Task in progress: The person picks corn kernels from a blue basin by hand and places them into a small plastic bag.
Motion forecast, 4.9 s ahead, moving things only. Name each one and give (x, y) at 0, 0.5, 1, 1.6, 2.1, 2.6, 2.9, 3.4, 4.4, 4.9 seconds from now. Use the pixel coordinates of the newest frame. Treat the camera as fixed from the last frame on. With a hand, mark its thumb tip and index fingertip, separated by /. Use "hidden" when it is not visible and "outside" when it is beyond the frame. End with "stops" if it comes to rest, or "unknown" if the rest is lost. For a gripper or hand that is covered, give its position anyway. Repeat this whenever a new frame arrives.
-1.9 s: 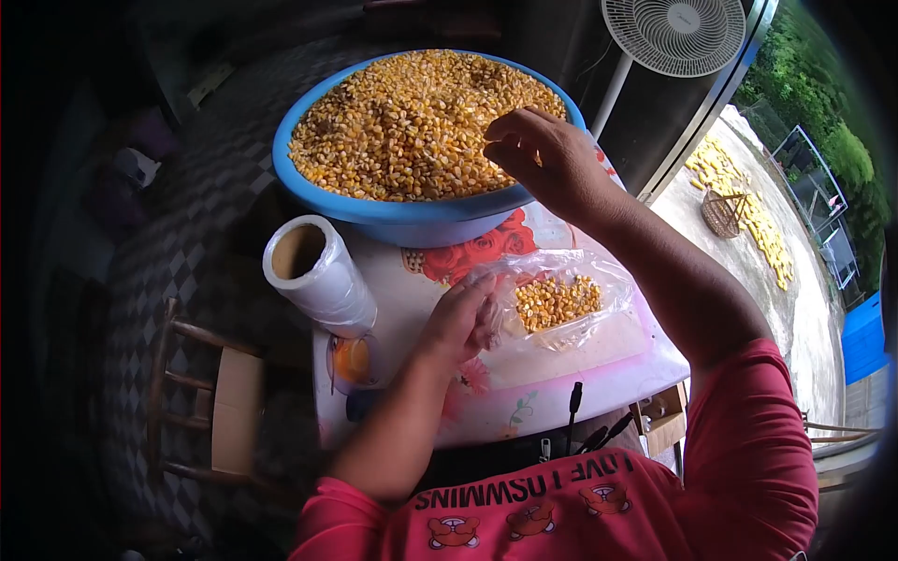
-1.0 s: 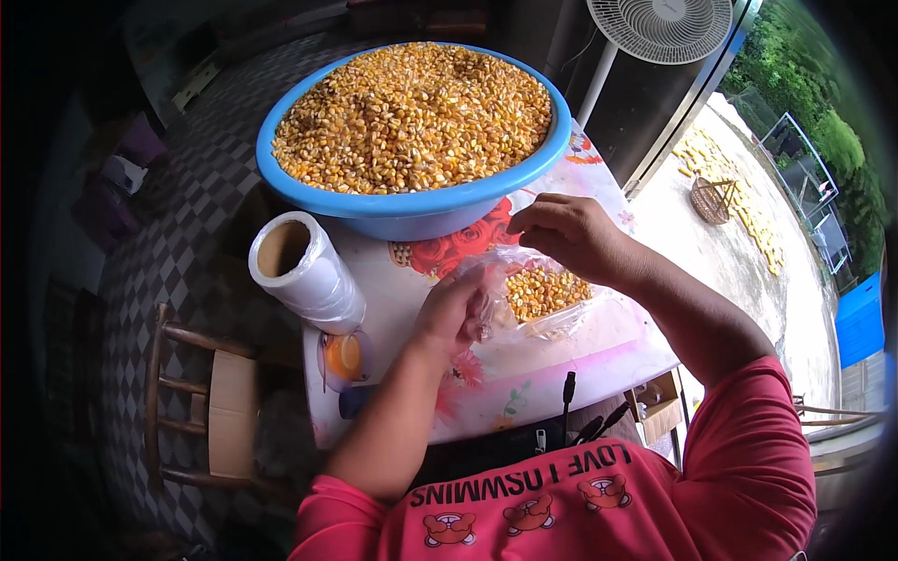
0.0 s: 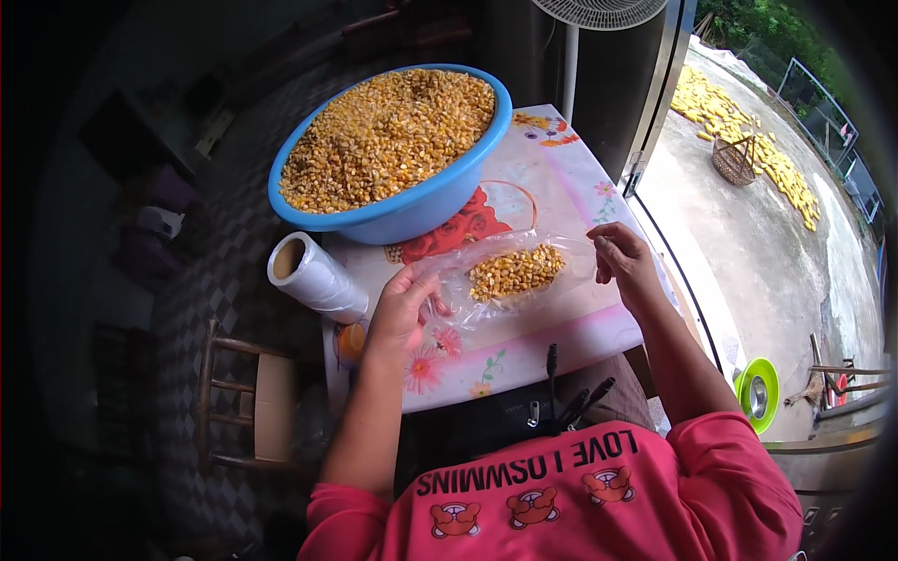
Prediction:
clear plastic bag of corn kernels: (508, 275) (511, 287) (518, 286) (509, 272) (530, 274) (532, 281) (531, 277) (520, 281) (590, 228) (717, 290)
left hand: (437, 274)/(444, 268) (449, 309)/(455, 308) (443, 328)/(450, 319) (420, 261)/(420, 242) (523, 249)/(514, 220) (541, 243)/(547, 252) (521, 229)/(537, 247) (528, 243)/(526, 232) (468, 275)/(473, 273) (474, 295)/(477, 291)
right hand: (596, 241)/(590, 239) (581, 303)/(569, 284) (589, 276)/(597, 278) (586, 229)/(587, 222) (562, 220)/(557, 211) (561, 235)/(541, 219) (553, 243)/(549, 234) (546, 253)/(541, 228) (624, 166)/(622, 166) (727, 251)/(728, 258)

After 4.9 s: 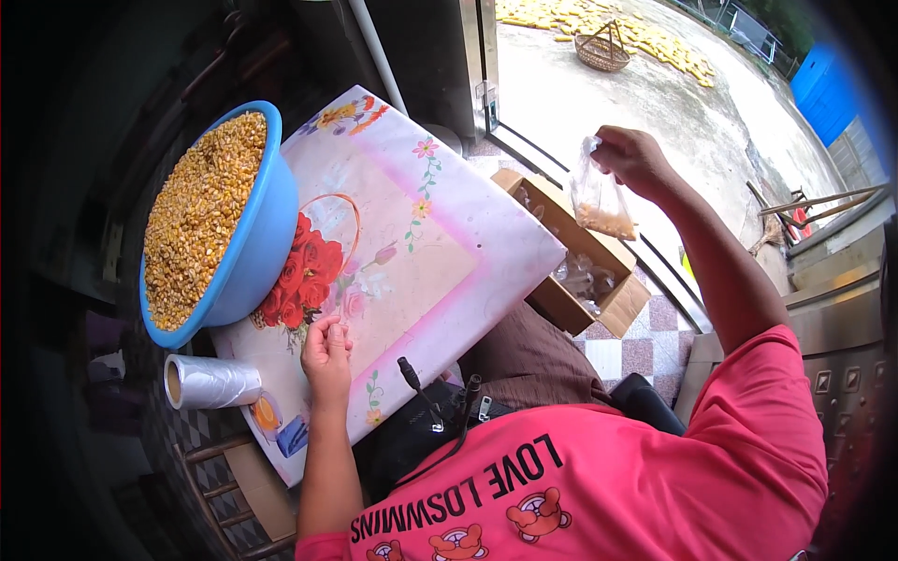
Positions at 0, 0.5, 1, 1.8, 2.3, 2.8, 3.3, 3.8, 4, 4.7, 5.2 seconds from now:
clear plastic bag of corn kernels: (599, 199) (527, 212) hidden hidden hidden hidden hidden hidden hidden hidden hidden
clear plastic bag: hidden hidden hidden hidden hidden hidden (312, 469) (288, 466) (282, 464) (249, 489) (239, 497)
left hand: (336, 326)/(339, 319) (337, 335)/(335, 327) (346, 336)/(341, 328) (357, 318)/(349, 317) (350, 313)/(343, 310) (281, 482)/(291, 480) (311, 488)/(308, 487) (274, 479)/(273, 478) (268, 486)/(261, 485) (231, 512)/(235, 510) (213, 517)/(220, 509)
right hand: (593, 151)/(598, 158) (530, 206)/(530, 210) (518, 242)/(520, 240) (560, 227)/(551, 221) (440, 220)/(421, 215) (423, 241)/(406, 241) (419, 243)/(404, 243) (415, 251)/(401, 251) (414, 253)/(399, 252) (415, 256)/(399, 257) (412, 264)/(399, 262)

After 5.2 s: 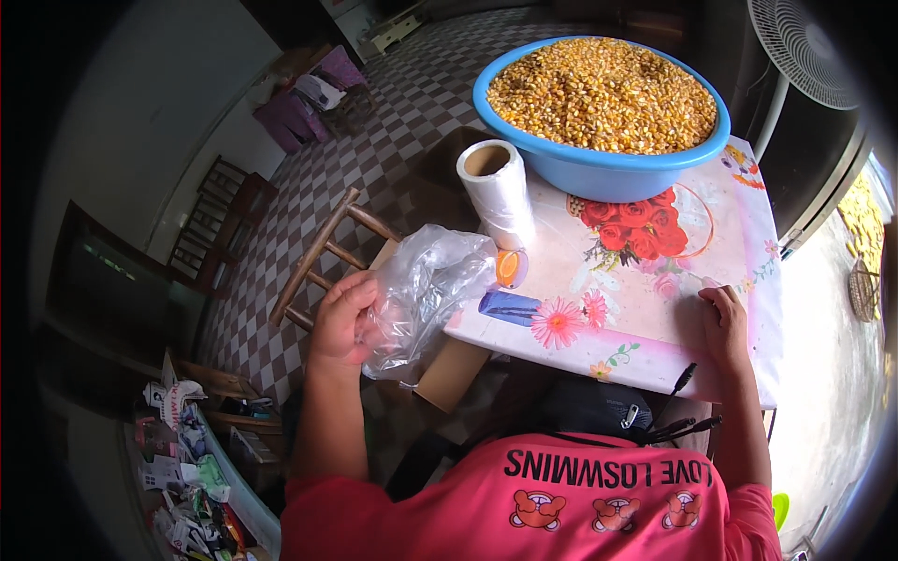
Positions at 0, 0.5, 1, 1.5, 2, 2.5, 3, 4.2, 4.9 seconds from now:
clear plastic bag: (425, 295) (665, 278) (672, 305) (663, 314) (654, 310) (670, 300) (661, 295) (686, 305) (678, 281)
left hand: (371, 277)/(386, 281) (612, 234)/(627, 239) (626, 287)/(623, 296) (650, 262)/(661, 243) (626, 230)/(628, 235) (617, 293)/(613, 252) (597, 254)/(599, 248) (636, 296)/(626, 293) (619, 242)/(620, 255)
right hand: (711, 307)/(706, 296) (726, 289)/(719, 276) (719, 294)/(729, 265) (706, 303)/(714, 266) (716, 286)/(724, 263) (727, 282)/(732, 267) (722, 285)/(726, 268) (721, 280)/(716, 253) (715, 316)/(704, 291)

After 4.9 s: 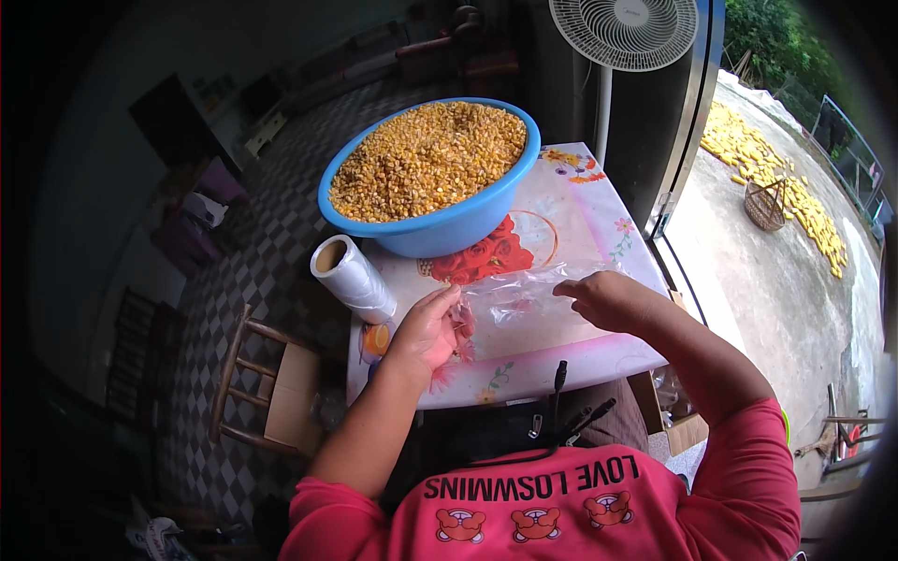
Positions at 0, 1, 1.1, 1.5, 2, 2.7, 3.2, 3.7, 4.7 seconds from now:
clear plastic bag: (525, 296) (533, 271) (533, 269) (537, 283) (535, 296) (526, 280) (540, 272) (535, 276) (531, 277)
left hand: (457, 285)/(462, 296) (482, 254)/(483, 260) (482, 254)/(483, 262) (481, 257)/(477, 273) (479, 258)/(476, 269) (477, 260)/(484, 262) (479, 263)/(478, 271) (478, 264)/(477, 272) (479, 264)/(488, 261)
right hand: (577, 309)/(559, 293) (573, 260)/(559, 256) (555, 229)/(550, 232) (470, 138)/(487, 137) (470, 137)/(480, 139) (536, 266)/(541, 271) (463, 166)/(480, 157) (464, 151)/(475, 154) (521, 267)/(520, 268)

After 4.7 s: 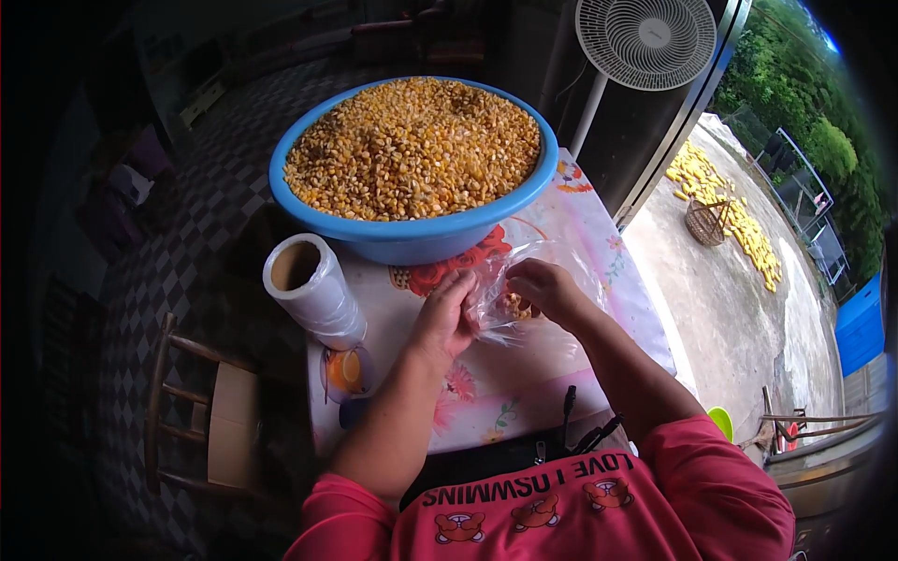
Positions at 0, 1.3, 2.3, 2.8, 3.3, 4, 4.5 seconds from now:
right hand: (516, 282)/(512, 283) (443, 158)/(451, 158) (533, 261)/(531, 270) (481, 159)/(476, 162) (441, 178)/(460, 177) (518, 264)/(522, 269) (569, 283)/(556, 270)

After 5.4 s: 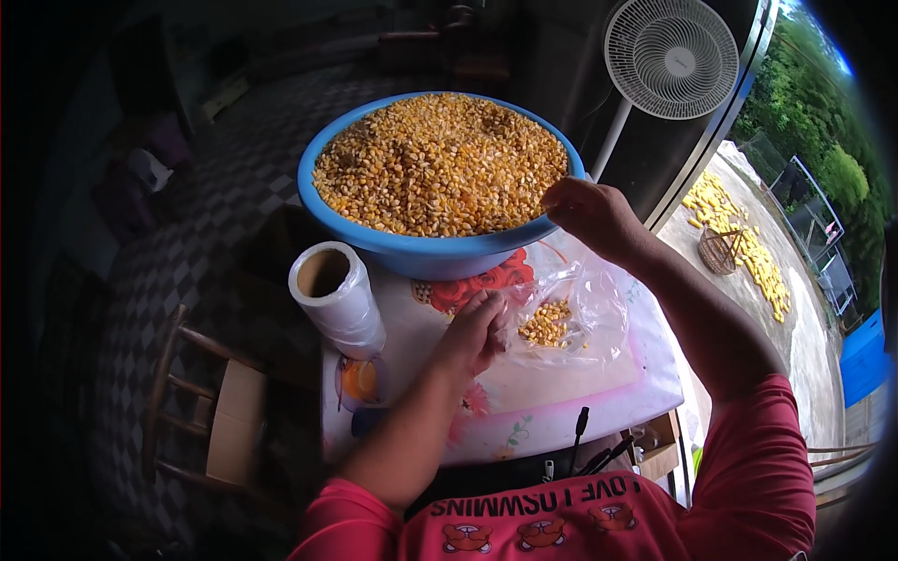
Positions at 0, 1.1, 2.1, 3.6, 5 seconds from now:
right hand: (554, 216)/(547, 205) (537, 267)/(539, 286) (463, 206)/(468, 191) (558, 279)/(559, 279) (541, 270)/(547, 271)

